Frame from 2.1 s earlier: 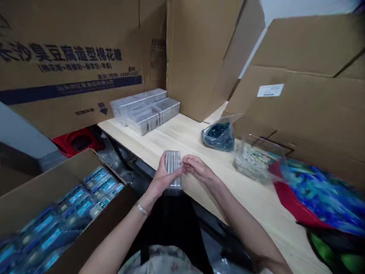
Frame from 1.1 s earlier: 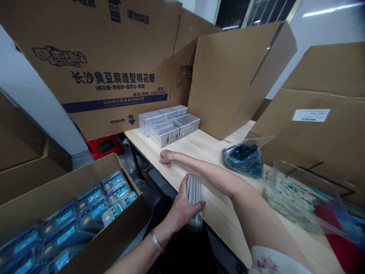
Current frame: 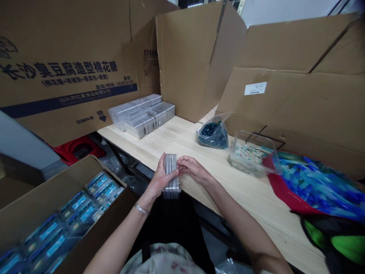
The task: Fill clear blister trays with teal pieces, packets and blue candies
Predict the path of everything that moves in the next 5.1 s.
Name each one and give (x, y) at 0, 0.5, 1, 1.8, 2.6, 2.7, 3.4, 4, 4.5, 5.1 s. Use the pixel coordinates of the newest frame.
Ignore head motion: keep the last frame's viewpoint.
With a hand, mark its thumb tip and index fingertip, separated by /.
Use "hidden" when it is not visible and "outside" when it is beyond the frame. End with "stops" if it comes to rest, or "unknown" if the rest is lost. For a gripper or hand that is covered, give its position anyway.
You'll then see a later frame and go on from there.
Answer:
stack of clear blister trays: (171, 175) (171, 176) (171, 175) (171, 175) (164, 176) (164, 176) (146, 203) (148, 201) (160, 198) (190, 192)
clear blister tray: (179, 174) (188, 173) (175, 148) (180, 148) stops
clear blister tray: hidden hidden hidden (179, 173) (188, 162) (189, 165) (166, 159) (168, 166) stops
thin bunch of clear blister trays: hidden hidden hidden hidden (185, 178) (189, 180) (192, 178) (198, 180) (207, 183) (226, 178)
left hand: (179, 169)/(165, 153) (178, 169)/(164, 154) (176, 171)/(163, 154) (178, 170)/(165, 154) (166, 168)/(153, 157) (166, 169)/(153, 157) (140, 195)/(133, 182) (140, 193)/(138, 179) (151, 195)/(153, 186) (181, 188)/(181, 175)
right hand: (179, 162)/(179, 164) (192, 156)/(193, 158) (176, 156)/(174, 156) (180, 160)/(180, 165) (193, 158)/(191, 158) (188, 158)/(187, 160) (165, 165)/(162, 166) (200, 198)/(195, 191) (210, 202)/(206, 199) (237, 197)/(237, 197)

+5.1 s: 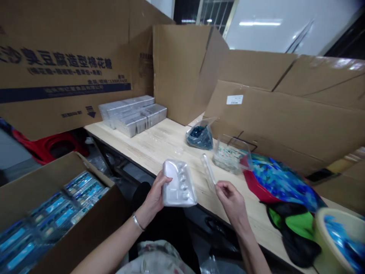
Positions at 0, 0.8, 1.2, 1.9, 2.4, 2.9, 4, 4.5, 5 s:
stack of clear blister trays: (179, 183) (171, 186) (173, 184) (166, 187) (151, 206) (172, 199) (189, 187) stops
thin bunch of clear blister trays: (210, 172) (180, 183) (183, 184) hidden hidden hidden hidden hidden hidden
left hand: (171, 180)/(171, 169) (165, 182)/(155, 170) (159, 182)/(155, 172) (151, 179)/(150, 170) (148, 198)/(147, 181) (180, 194)/(177, 179) (202, 179)/(191, 161) stops
right hand: (218, 187)/(217, 188) (180, 202)/(174, 205) (168, 207)/(164, 204) (180, 181)/(174, 173) (166, 196)/(167, 180) (186, 194)/(181, 188) (204, 175)/(200, 177) stops

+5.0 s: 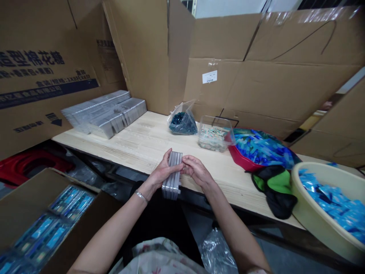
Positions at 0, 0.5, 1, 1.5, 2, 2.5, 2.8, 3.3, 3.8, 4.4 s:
clear blister tray: hidden hidden hidden hidden hidden (182, 173) (199, 154) (175, 148) stops
left hand: (183, 163)/(172, 149) (183, 163)/(172, 149) (184, 163)/(172, 149) (184, 163)/(172, 149) (184, 163)/(172, 149) (182, 163)/(172, 147) (179, 165)/(169, 149) (177, 169)/(166, 152) (179, 167)/(167, 152) (181, 167)/(169, 151)
right hand: (184, 159)/(183, 161) (185, 158)/(183, 160) (184, 158)/(183, 160) (185, 158)/(183, 160) (184, 158)/(183, 160) (186, 158)/(185, 160) (199, 152)/(198, 153) (173, 155)/(172, 155) (181, 156)/(180, 159) (181, 162)/(180, 164)

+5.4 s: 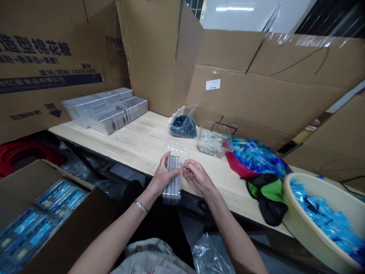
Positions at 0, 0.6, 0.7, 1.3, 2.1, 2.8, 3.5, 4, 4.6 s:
stack of clear blister trays: (172, 179) (167, 179) (165, 181) (135, 194) (199, 186) (200, 187) (198, 187) (196, 188) (185, 206)
clear blister tray: (182, 175) (203, 166) (188, 171) (170, 166) stops
clear blister tray: hidden hidden hidden hidden hidden hidden (210, 189) (231, 184) (204, 164)
left hand: (182, 169)/(172, 153) (170, 166)/(161, 153) (163, 168)/(155, 156) (125, 179)/(123, 165) (213, 181)/(201, 158) (213, 178)/(202, 158) (208, 176)/(202, 159) (206, 175)/(199, 159) (181, 184)/(177, 171)
right hand: (186, 164)/(186, 166) (204, 165)/(203, 167) (196, 173)/(195, 175) (162, 171)/(159, 173) (209, 173)/(210, 176) (214, 174)/(213, 175) (218, 175)/(217, 178) (237, 171)/(237, 172) (198, 167)/(198, 169)

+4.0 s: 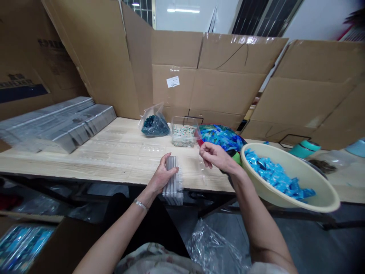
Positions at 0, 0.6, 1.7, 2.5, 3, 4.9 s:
stack of clear blister trays: (172, 180) (163, 201) (177, 187) (148, 206) (159, 212) hidden
clear blister tray: (198, 167) (178, 157) (182, 157) stops
clear blister tray: hidden hidden (186, 179) (177, 176) (178, 172) (178, 172)
left hand: (177, 167)/(171, 154) (154, 182)/(151, 170) (176, 172)/(168, 158) (141, 188)/(136, 172) (160, 197)/(153, 175) unknown
right hand: (200, 155)/(201, 156) (173, 162)/(173, 163) (189, 169)/(191, 172) (169, 176)/(167, 178) (158, 187)/(162, 191) unknown

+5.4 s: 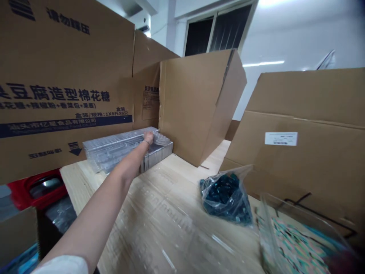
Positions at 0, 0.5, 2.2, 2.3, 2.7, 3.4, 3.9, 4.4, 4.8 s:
handful of teal pieces: hidden hidden hidden hidden hidden hidden (227, 188) (242, 244) outside
left hand: (154, 127)/(153, 127) (148, 149)/(150, 149) (146, 192)/(146, 185) (147, 190)/(148, 184) (229, 199)/(230, 197) (239, 213)/(235, 191) (231, 194)/(229, 187) (247, 226)/(252, 242) outside

